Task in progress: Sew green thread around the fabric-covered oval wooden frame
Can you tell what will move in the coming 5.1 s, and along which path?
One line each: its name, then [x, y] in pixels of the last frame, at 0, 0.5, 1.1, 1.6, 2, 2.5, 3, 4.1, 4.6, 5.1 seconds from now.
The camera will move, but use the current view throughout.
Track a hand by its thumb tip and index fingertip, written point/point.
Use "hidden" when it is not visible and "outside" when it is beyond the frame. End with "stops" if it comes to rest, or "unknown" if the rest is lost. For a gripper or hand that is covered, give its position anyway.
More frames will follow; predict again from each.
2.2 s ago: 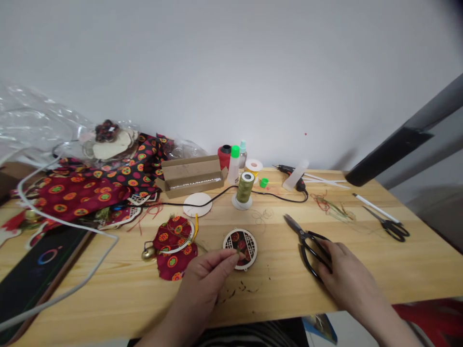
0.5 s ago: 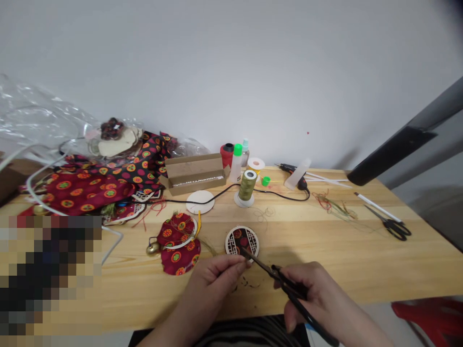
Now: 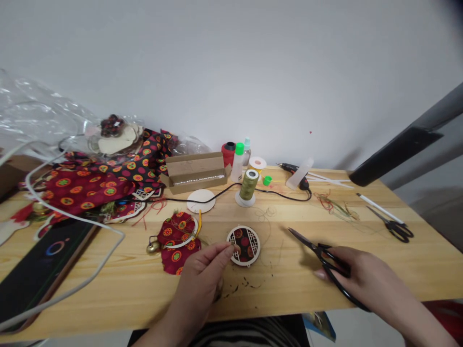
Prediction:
large black scissors: [320, 253] [320, 237] [325, 242] stops
left hand: [232, 246]/[237, 249] [233, 247]/[238, 250] [234, 249]/[238, 251] [233, 248]/[238, 252] [233, 248]/[237, 251] [232, 247]/[236, 250] [235, 251]/[241, 248] [242, 258]/[249, 262] [237, 254]/[244, 259] unknown
right hand: [316, 263]/[325, 265] [323, 241]/[321, 240] [288, 237]/[281, 238] [290, 238]/[289, 248] [290, 237]/[288, 246] [287, 238]/[286, 248] [278, 242]/[276, 253] [250, 250]/[243, 249] [245, 253]/[245, 260] [244, 256]/[243, 259]

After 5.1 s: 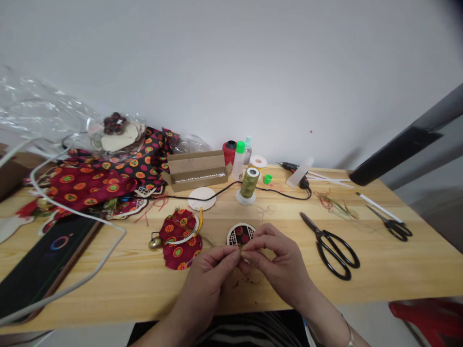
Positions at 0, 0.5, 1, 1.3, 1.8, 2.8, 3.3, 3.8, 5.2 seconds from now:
bundle of green thread strands: [241, 251] [243, 254] [244, 254] [245, 254] [244, 252] [220, 242] [220, 239] [236, 251] [233, 241]
right hand: [245, 252]/[244, 255] [245, 254]/[247, 256] [246, 255]/[249, 258] [247, 253]/[250, 256] [250, 242]/[247, 250] [227, 266]/[215, 254] [238, 248]/[226, 236] [233, 255]/[225, 245] [243, 225]/[231, 224]

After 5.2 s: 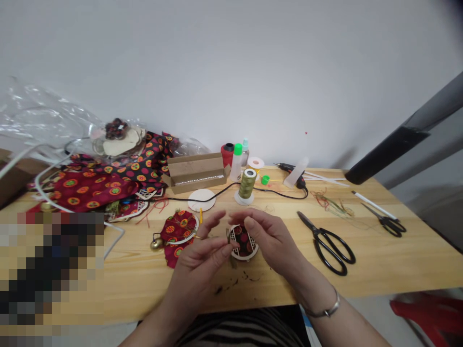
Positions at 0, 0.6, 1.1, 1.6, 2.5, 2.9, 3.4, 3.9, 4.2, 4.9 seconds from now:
bundle of green thread strands: [231, 238] [218, 234] [220, 249] [224, 241] [203, 249] [209, 244] [221, 243] [222, 239] [230, 231] [233, 229]
left hand: [232, 245]/[238, 245] [219, 240]/[222, 239] [207, 249]/[208, 259] [206, 269]/[204, 282] [208, 252]/[211, 258] [199, 251]/[200, 257] [191, 252]/[188, 244] unknown
right hand: [240, 223]/[229, 223] [226, 245]/[212, 246] [240, 225]/[236, 231] [247, 201]/[243, 206] [211, 267]/[192, 264] [231, 241]/[227, 251] [253, 210]/[252, 217] [252, 195]/[250, 201] [255, 195]/[253, 203] [235, 222]/[242, 234]

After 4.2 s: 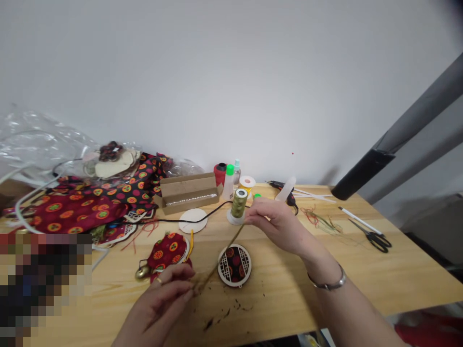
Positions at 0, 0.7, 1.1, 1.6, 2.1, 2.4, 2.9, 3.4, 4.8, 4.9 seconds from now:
bundle of green thread strands: [222, 255] [225, 254] [226, 254] [227, 260] [226, 261] [221, 258] [222, 262] [224, 264] [228, 266] [227, 266]
left hand: [190, 291]/[196, 293] [226, 249]/[240, 254] [234, 256]/[238, 257] [229, 263]/[234, 268] [229, 265]/[230, 277] [220, 258]/[225, 262] [228, 267]/[235, 269] [229, 270]/[239, 266] [230, 264]/[237, 254] [231, 265]/[236, 256]
right hand: [246, 217]/[244, 225] [226, 246]/[234, 258] [231, 246]/[235, 254] [236, 243]/[241, 253] [236, 240]/[238, 248] [247, 237]/[243, 248] [219, 268]/[216, 259] [223, 268]/[223, 266] [229, 269]/[229, 272] [228, 269]/[229, 273]

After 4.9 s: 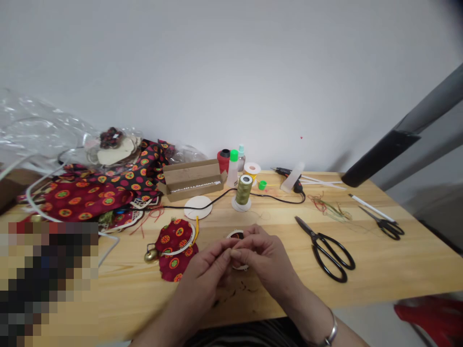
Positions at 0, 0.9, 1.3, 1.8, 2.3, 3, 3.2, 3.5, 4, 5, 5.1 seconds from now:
large black scissors: [317, 240] [317, 240] [315, 237] [315, 239] [283, 277] [256, 278] [256, 276] [256, 274] [257, 272] [317, 236] [318, 236]
bundle of green thread strands: [231, 251] [233, 254] [227, 269] [228, 269] [228, 269] [229, 257] [228, 256] [228, 255] [229, 255] [229, 269] [230, 269]
left hand: [235, 249]/[241, 241] [238, 251]/[239, 259] [228, 245]/[228, 248] [228, 244]/[227, 246] [228, 244]/[228, 247] [234, 258]/[238, 260] [231, 258]/[236, 262] [233, 258]/[238, 263] [233, 259]/[242, 257] [230, 249]/[228, 254] [230, 249]/[229, 254]
right hand: [233, 253]/[233, 257] [234, 251]/[234, 254] [316, 239]/[313, 234] [331, 255]/[325, 240] [288, 317]/[273, 268] [259, 308]/[259, 296] [259, 306]/[258, 294] [255, 304]/[260, 293] [255, 299]/[264, 297] [318, 243]/[323, 252] [318, 243]/[323, 251]

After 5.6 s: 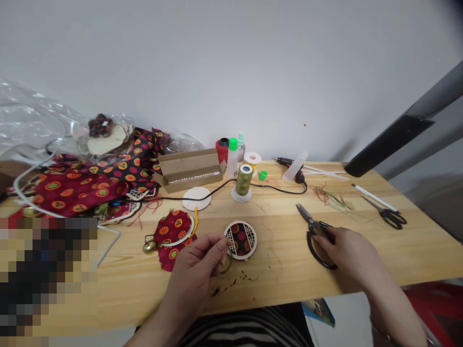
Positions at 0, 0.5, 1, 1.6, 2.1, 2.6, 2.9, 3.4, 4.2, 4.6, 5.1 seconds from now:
bundle of green thread strands: [229, 260] [229, 261] [229, 255] [236, 205] [233, 214] [234, 215] [233, 216] [238, 223] [243, 228] [239, 227] [239, 224]
left hand: [229, 241]/[230, 246] [227, 241]/[229, 246] [233, 236]/[234, 244] [239, 202]/[238, 207] [236, 213]/[235, 216] [238, 215]/[237, 223] [237, 215]/[236, 225] [240, 220]/[237, 240] [245, 227]/[244, 241] [243, 225]/[239, 244] [241, 224]/[240, 246]
right hand: [318, 234]/[324, 243] [285, 267]/[284, 277] [268, 259]/[267, 272] [243, 207]/[243, 214] [237, 216]/[236, 222] [237, 219]/[237, 225] [236, 220]/[238, 229] [240, 225]/[234, 206] [243, 230]/[244, 232] [241, 228]/[242, 231] [243, 224]/[243, 231]

